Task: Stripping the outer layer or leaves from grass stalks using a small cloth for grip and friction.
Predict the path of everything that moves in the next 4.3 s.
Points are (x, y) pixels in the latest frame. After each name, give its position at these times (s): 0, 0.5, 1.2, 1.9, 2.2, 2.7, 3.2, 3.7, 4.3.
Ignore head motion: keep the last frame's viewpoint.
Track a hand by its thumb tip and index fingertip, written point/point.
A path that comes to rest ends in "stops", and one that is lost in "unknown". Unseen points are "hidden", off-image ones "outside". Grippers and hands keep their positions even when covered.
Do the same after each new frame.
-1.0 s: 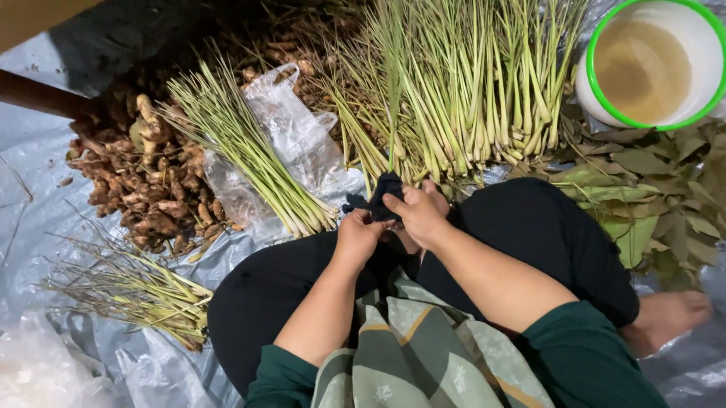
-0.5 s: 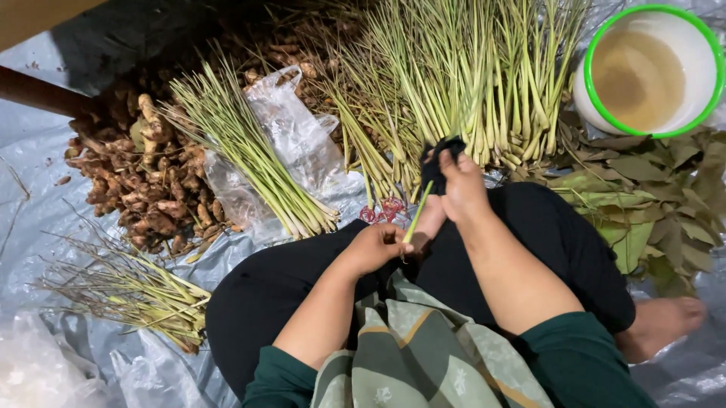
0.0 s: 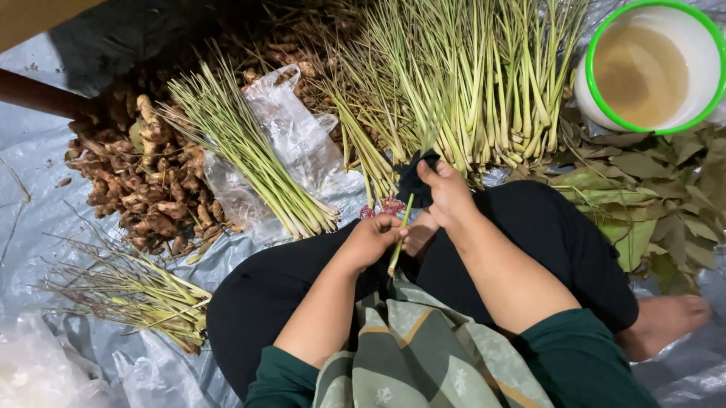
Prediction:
small black cloth: (415, 179) (450, 159) (452, 162) (390, 192) (407, 187) (436, 165) (463, 158) (419, 173) (390, 194)
single lemongrass stalk: (413, 193) (438, 193) (402, 181) (404, 180) (413, 188) (431, 194) (438, 209) (410, 181) (404, 190)
left hand: (405, 233)/(406, 229) (411, 246)/(413, 243) (397, 235)/(390, 226) (398, 227)/(390, 225) (399, 231)/(394, 226) (409, 250)/(403, 242) (408, 268)/(403, 261) (392, 230)/(392, 225) (393, 223)/(397, 225)
right hand: (421, 164)/(420, 164) (476, 137)/(469, 142) (486, 148)/(456, 141) (400, 180)/(403, 176) (419, 165)/(419, 171) (464, 141)/(458, 147) (492, 138)/(485, 141) (460, 148)/(440, 147) (406, 180)/(405, 179)

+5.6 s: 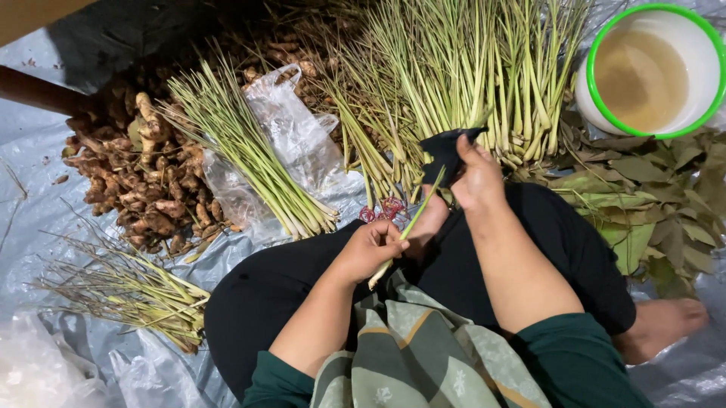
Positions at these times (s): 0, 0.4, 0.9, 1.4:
small black cloth: (444, 154) (486, 135) (392, 186) (412, 171)
single lemongrass stalk: (428, 198) (429, 206) (399, 183) (414, 192)
left hand: (405, 246)/(401, 243) (397, 252)/(396, 248) (384, 217)/(391, 220) (400, 230)/(397, 226)
right hand: (464, 137)/(460, 142) (524, 119)/(505, 124) (406, 179)/(407, 183) (425, 163)/(423, 169)

